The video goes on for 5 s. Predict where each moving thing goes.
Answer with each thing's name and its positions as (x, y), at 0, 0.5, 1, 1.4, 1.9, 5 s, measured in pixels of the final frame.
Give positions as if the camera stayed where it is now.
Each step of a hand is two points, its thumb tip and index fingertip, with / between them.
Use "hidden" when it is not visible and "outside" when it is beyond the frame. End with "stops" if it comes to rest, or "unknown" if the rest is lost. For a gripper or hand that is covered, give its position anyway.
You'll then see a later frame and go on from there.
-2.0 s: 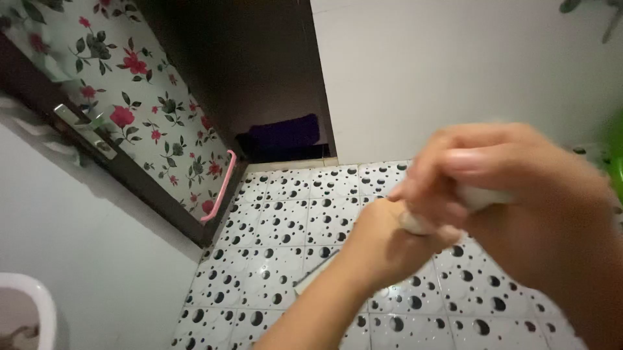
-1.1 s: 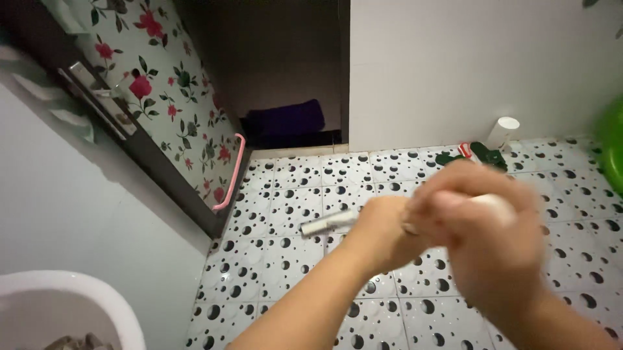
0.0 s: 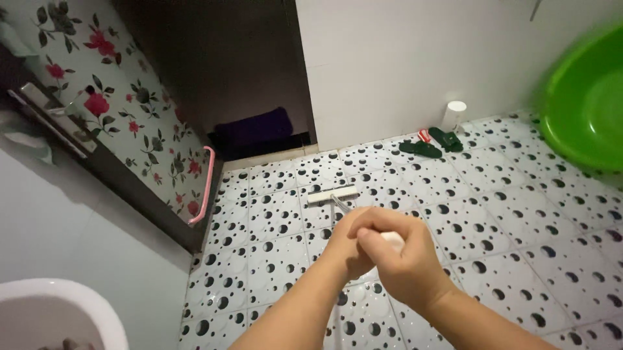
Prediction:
long-handled white floor squeegee brush: (349, 211) (400, 256) (394, 302) (348, 274) (384, 286) (425, 247)
left hand: (391, 235)/(394, 224) (452, 234)/(452, 227) (462, 296)/(463, 280) (413, 295)/(414, 286) (441, 272)/(433, 263) (482, 269)/(464, 264)
right hand: (368, 236)/(360, 242) (421, 238)/(398, 252) (426, 309)/(420, 328) (360, 315)/(372, 323) (419, 296)/(414, 308) unknown

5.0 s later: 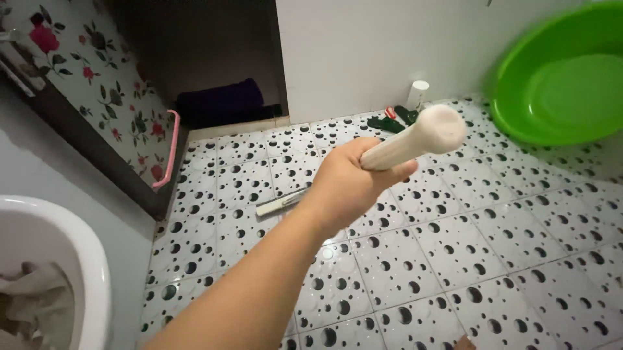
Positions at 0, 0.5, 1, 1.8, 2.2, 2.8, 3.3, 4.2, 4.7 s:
long-handled white floor squeegee brush: (366, 161) (287, 192) (377, 156) (333, 126) (325, 152) (336, 162) (327, 157) (303, 148) (317, 183)
left hand: (409, 170)/(397, 172) (317, 204)/(317, 199) (433, 153)/(419, 154) (372, 130)/(380, 123) (353, 160)/(337, 137) (355, 144)/(364, 158) (348, 138)/(351, 145) (326, 135)/(322, 136) (358, 182)/(332, 195)

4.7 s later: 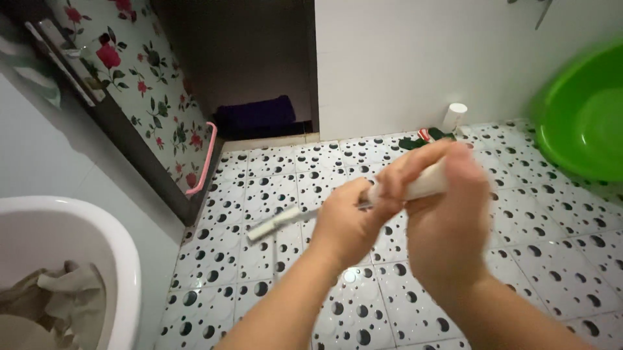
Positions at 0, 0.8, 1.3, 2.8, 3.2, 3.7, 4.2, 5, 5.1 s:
long-handled white floor squeegee brush: (362, 202) (403, 171) (326, 198) (357, 185) (351, 184) (415, 204) (456, 211) (478, 198) (485, 188)
left hand: (402, 206)/(370, 214) (456, 152)/(417, 186) (353, 199)/(338, 189) unknown
right hand: (463, 153)/(411, 180) (596, 32)/(508, 110) (373, 160)/(357, 190) (307, 159)/(331, 193) (344, 166)/(359, 196) (477, 201)/(450, 226) (514, 189)/(488, 212) outside/(584, 170) outside/(608, 146)

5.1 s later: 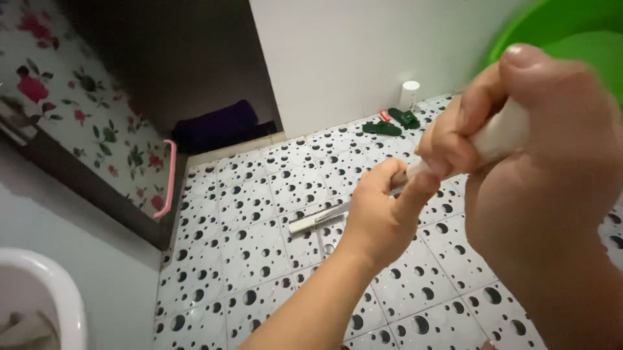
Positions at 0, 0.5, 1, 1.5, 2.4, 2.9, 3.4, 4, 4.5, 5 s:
long-handled white floor squeegee brush: (397, 182) (371, 194) (354, 199) (423, 171) (359, 172) (314, 175) (310, 183) (347, 168) (371, 172) (351, 192)
left hand: (430, 181)/(408, 197) (399, 195)/(388, 190) (378, 202)/(375, 196) (470, 168)/(434, 195) (388, 171)/(376, 182) (342, 177)/(328, 157) (315, 164)/(327, 156) (363, 151)/(380, 150) (401, 161)/(389, 158) (392, 186)/(375, 192)
right hand: (518, 72)/(476, 134) (422, 133)/(411, 176) (384, 176)/(381, 206) (618, 50)/(554, 119) (455, 87)/(439, 136) (316, 130)/(326, 142) (316, 115)/(320, 154) (380, 52)/(377, 134) (430, 89)/(405, 133) (428, 122)/(385, 168)

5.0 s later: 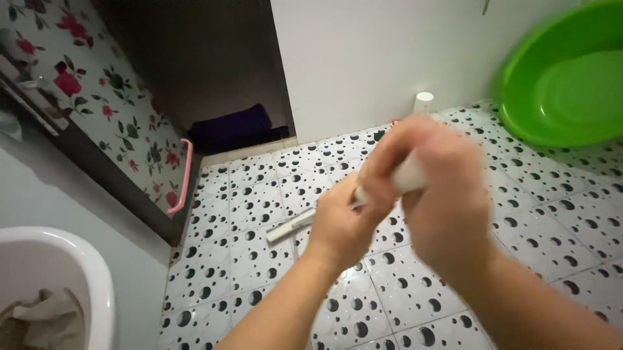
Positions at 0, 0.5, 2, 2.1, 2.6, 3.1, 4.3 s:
long-handled white floor squeegee brush: (355, 200) (340, 197) (301, 222) (305, 220) (338, 189) (310, 207) (329, 184)
left hand: (396, 195)/(379, 201) (386, 197)/(366, 205) (342, 231)/(326, 221) (349, 226)/(332, 220) (381, 188)/(369, 194) (346, 211)/(331, 202) (368, 184)/(350, 196)
right hand: (429, 135)/(388, 177) (421, 92)/(397, 132) (333, 190)/(323, 209) (339, 181)/(328, 199) (402, 80)/(409, 130) (346, 152)/(350, 187) (357, 109)/(367, 91)

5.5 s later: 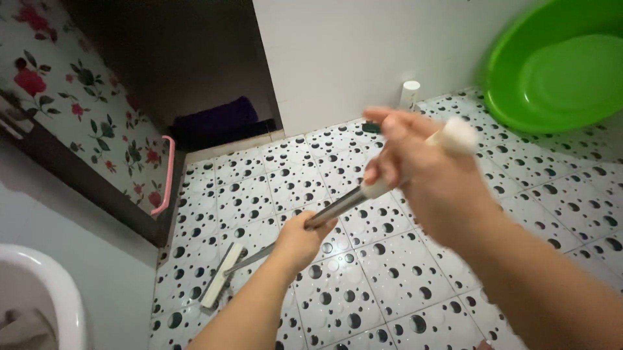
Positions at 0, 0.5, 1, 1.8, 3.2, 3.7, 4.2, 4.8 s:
long-handled white floor squeegee brush: (321, 218) (330, 205) (340, 207) (320, 196) (324, 197) (345, 181) (338, 201) (327, 205)
left hand: (338, 218)/(328, 228) (339, 206)/(327, 228) (353, 207)/(339, 234) (346, 192)/(332, 208) (349, 194)/(335, 213) (369, 170)/(353, 197) (362, 195)/(345, 214) (353, 204)/(338, 219)
right hand: (390, 118)/(364, 116) (417, 78)/(382, 85) (442, 83)/(415, 124) (379, 97)/(362, 141) (400, 78)/(413, 150) (554, 7)/(438, 97) (489, 74)/(396, 141) (463, 90)/(395, 157)

